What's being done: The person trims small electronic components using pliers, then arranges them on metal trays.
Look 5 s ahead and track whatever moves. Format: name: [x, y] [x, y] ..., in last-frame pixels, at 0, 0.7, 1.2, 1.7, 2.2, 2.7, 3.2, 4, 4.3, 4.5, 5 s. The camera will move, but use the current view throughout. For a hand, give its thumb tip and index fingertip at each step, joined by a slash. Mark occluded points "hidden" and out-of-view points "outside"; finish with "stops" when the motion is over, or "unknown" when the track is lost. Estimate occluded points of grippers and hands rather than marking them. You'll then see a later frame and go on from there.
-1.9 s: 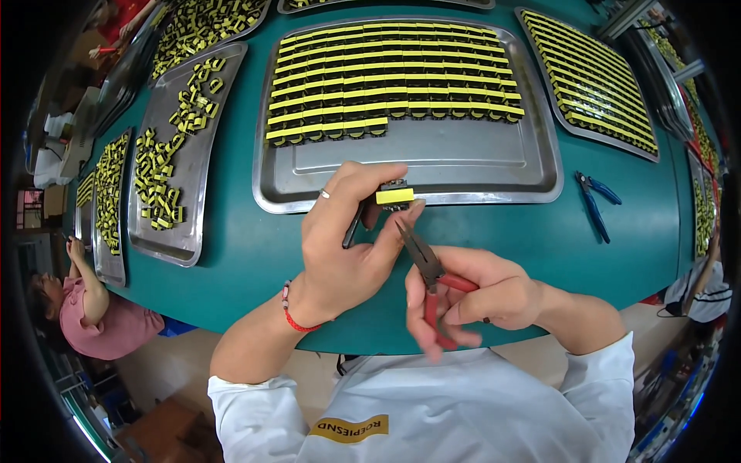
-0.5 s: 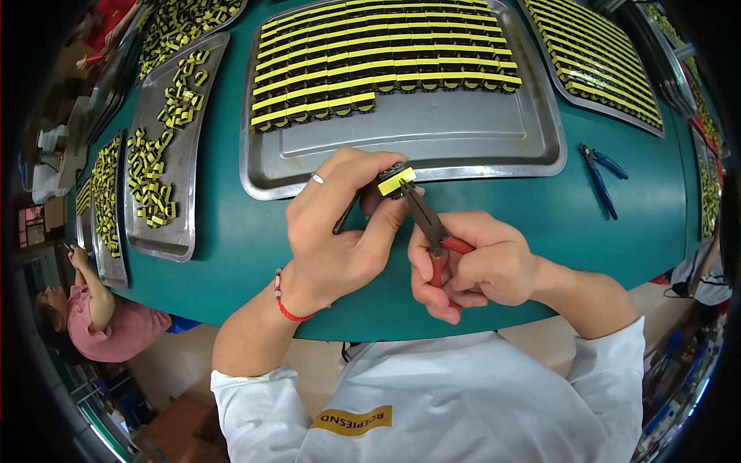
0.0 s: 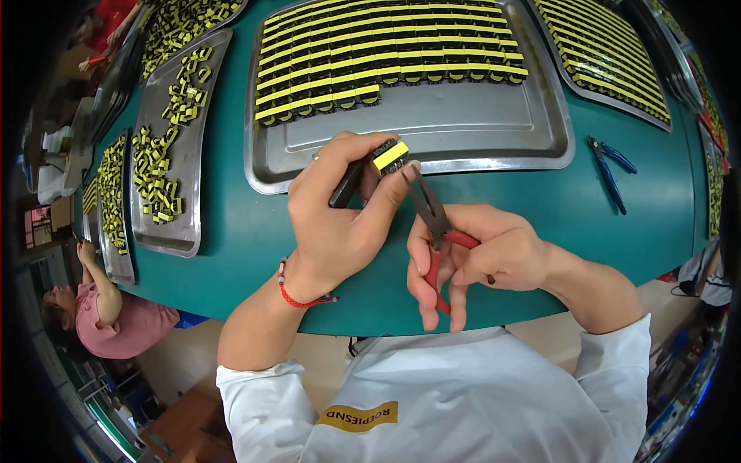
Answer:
red-handled needle-nose pliers: [438, 227] [440, 223] [437, 219] [442, 218] [476, 189] [478, 224] [462, 217] [476, 181] [476, 187] [463, 195] [495, 182]
small dark square plate: [346, 185] [354, 197] [354, 181] [356, 189] [365, 195] [374, 199] [382, 210] [386, 199] [385, 198] [362, 178] hidden
yellow-and-black electronic component: [390, 156] [405, 167] [393, 155] [399, 161] [405, 171] [436, 199] [410, 212] [388, 198] [380, 193] [375, 190] [430, 201]
left hand: [403, 171]/[392, 145] [403, 187]/[402, 154] [408, 168]/[396, 146] [402, 173]/[397, 149] [426, 180]/[413, 168] [348, 151]/[415, 150] [326, 180]/[438, 132] [409, 165]/[420, 129] [410, 175]/[413, 132] [414, 176]/[405, 120] [448, 205]/[451, 127]
right hand: [470, 281]/[421, 266] [470, 274]/[438, 265] [474, 277]/[422, 261] [475, 271]/[435, 260] [433, 223]/[441, 176] [424, 230]/[440, 175] [412, 236]/[421, 199] [432, 198]/[427, 158] [435, 194]/[426, 156] [430, 214]/[422, 179] [447, 204]/[458, 177]

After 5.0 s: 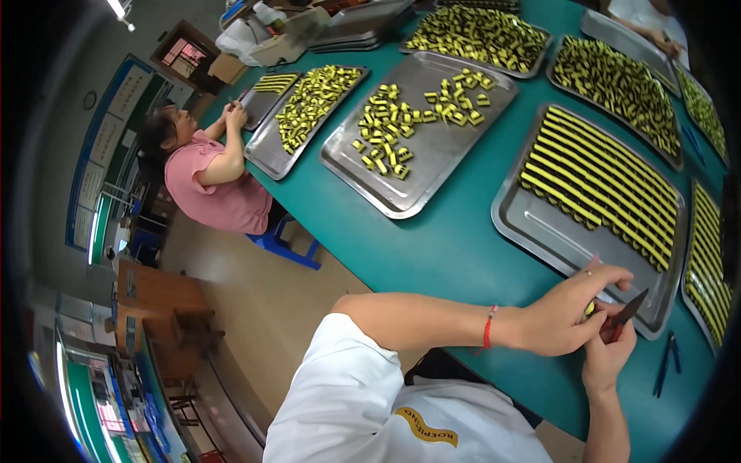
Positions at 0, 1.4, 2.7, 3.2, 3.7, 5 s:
red-handled needle-nose pliers: [617, 321] [600, 319] [610, 322] [635, 248] [612, 228] [636, 212]
small dark square plate: hidden [587, 303] [557, 239] hidden hidden hidden
yellow-and-black electronic component: [591, 308] hidden [600, 295] [619, 247] [603, 229] hidden
left hand: [597, 316]/[627, 274] [591, 334]/[625, 247] [591, 240]/[593, 238] [585, 230]/[589, 210] [577, 221]/[578, 207] [411, 151]/[405, 137]
right hand: [586, 318]/[599, 306] [578, 321]/[579, 292] [583, 310]/[614, 303] [611, 260]/[625, 265] [599, 237]/[614, 240] [625, 220]/[625, 201]

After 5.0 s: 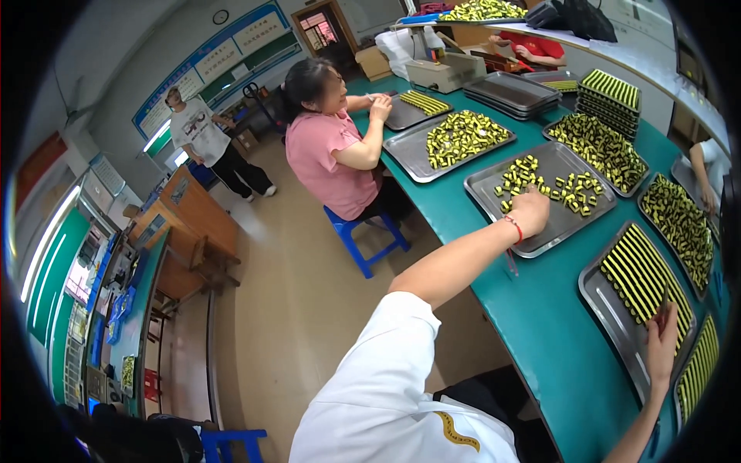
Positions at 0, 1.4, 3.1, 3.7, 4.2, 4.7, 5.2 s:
red-handled needle-nose pliers: [663, 316] [621, 374] [621, 383] [612, 375] [613, 371] [614, 373] [629, 375]
small dark square plate: hidden [626, 318] hidden [612, 336] stops
yellow-and-black electronic component: hidden [635, 329] [638, 349] [629, 339] [627, 337] [627, 340] [626, 345]
left hand: [533, 218]/[532, 205] [637, 321]/[644, 331] [628, 354]/[643, 338] [621, 344]/[638, 333] [621, 342]/[635, 332] [621, 343]/[636, 333] [629, 351]/[630, 345]
right hand: [655, 320]/[659, 306] [607, 401]/[608, 379] [604, 404]/[607, 385] [599, 399]/[598, 382] [599, 402]/[596, 381] [601, 403]/[596, 381] [614, 362]/[633, 351]

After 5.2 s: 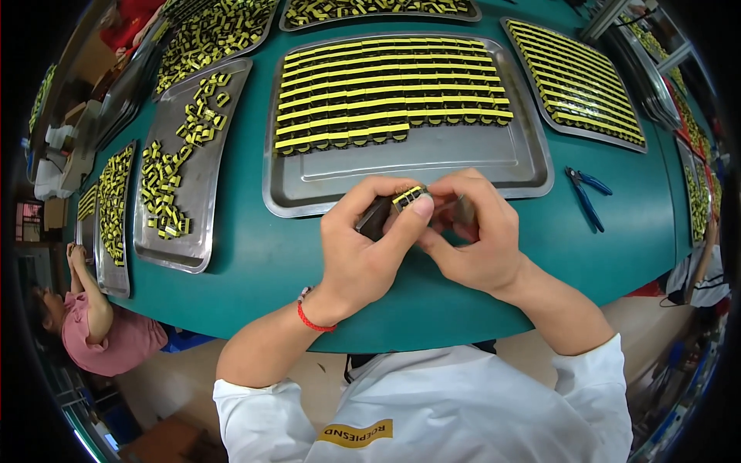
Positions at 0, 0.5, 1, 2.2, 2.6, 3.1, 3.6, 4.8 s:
red-handled needle-nose pliers: [463, 215] [453, 227] [450, 229] [509, 205] [483, 185] [416, 230] [455, 232] [476, 159]
small dark square plate: [373, 219] [378, 216] [387, 222] [437, 200] [400, 178] [351, 226] [379, 221] [338, 204]
yellow-and-black electronic component: [409, 198] [407, 221] [406, 220] hidden [419, 183] [360, 234] [392, 233] [421, 158]
left hand: [422, 204]/[417, 189] [322, 170]/[415, 149] [352, 184]/[436, 164] [447, 187]/[452, 152] [435, 192]/[426, 136] [401, 219]/[381, 163] [416, 224]/[399, 147] [358, 177]/[365, 179]
right hand: [420, 224]/[430, 191] [410, 242]/[410, 204] [408, 239]/[410, 204] [470, 208]/[464, 178] [444, 197]/[447, 171] [390, 257]/[385, 202] [416, 261]/[414, 219] [439, 170]/[434, 150]

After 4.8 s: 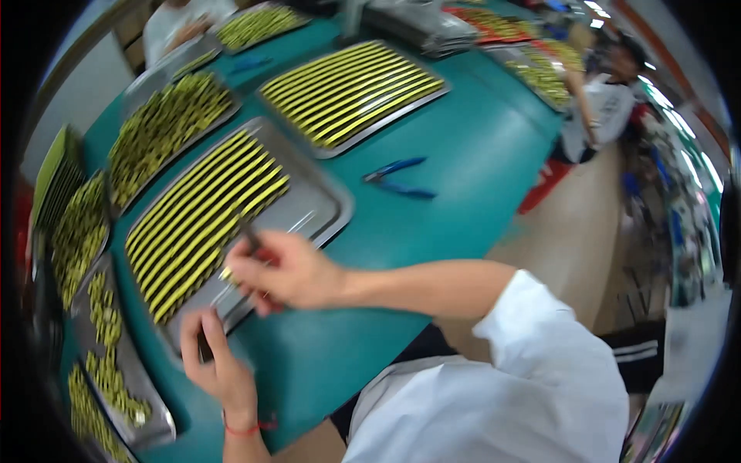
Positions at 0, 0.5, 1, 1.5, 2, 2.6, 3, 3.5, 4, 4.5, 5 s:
red-handled needle-nose pliers: [257, 250] [250, 219] [232, 234] [234, 233] [257, 216] [280, 228] [282, 335] [257, 281] [258, 283] [277, 294] [275, 331]
small dark square plate: [204, 344] hidden hidden hidden hidden hidden hidden [176, 318] [226, 336] [217, 332] [222, 348]
yellow-and-black electronic component: [229, 275] [239, 238] [229, 247] stops
yellow-and-black electronic component: hidden hidden hidden hidden hidden hidden hidden [189, 296] [240, 316] [225, 302] [225, 307]
left hand: [202, 318]/[209, 315] [313, 318]/[305, 321] [312, 319]/[300, 325] [310, 314]/[301, 319] [313, 297]/[304, 299] [233, 296]/[231, 302] [113, 374]/[112, 376] [184, 302]/[175, 282] [248, 320]/[223, 293] [240, 307]/[221, 281] [231, 312]/[216, 291]
right hand: [232, 283]/[228, 266] [246, 246]/[242, 229] [238, 246]/[239, 234] [238, 245]/[240, 235] [252, 230]/[245, 217] [270, 262]/[267, 249] [289, 352]/[271, 349] [245, 321]/[244, 319] [250, 318]/[249, 313] [268, 308]/[245, 292] [316, 351]/[279, 358]

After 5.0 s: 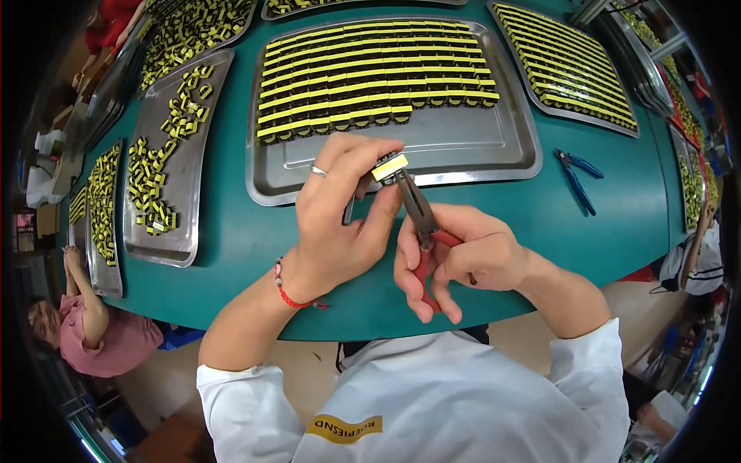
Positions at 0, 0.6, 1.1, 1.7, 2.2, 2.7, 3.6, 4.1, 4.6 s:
red-handled needle-nose pliers: [426, 229] [428, 230] [421, 229] [421, 227] [416, 228] [428, 201] [480, 217] [455, 213] [444, 216]
small dark square plate: [350, 208] [353, 210] [342, 195] [351, 200] [357, 205] [371, 176] [369, 193] [382, 206] [392, 206]
yellow-and-black electronic component: [389, 168] [396, 175] [385, 166] [390, 174] [394, 180] [405, 151] [416, 199] [404, 204] [403, 205]
left hand: [389, 177]/[396, 145] [384, 181]/[398, 152] [385, 178]/[383, 148] [393, 186]/[394, 155] [384, 189]/[398, 164] [399, 165]/[409, 137] [317, 142]/[400, 124] [329, 171]/[428, 142] [367, 167]/[432, 147]
right hand: [453, 277]/[410, 260] [448, 274]/[418, 260] [446, 273]/[406, 265] [448, 272]/[414, 262] [433, 275]/[408, 262] [442, 255]/[414, 238] [423, 217]/[425, 177] [411, 225]/[410, 186] [403, 229]/[407, 191]

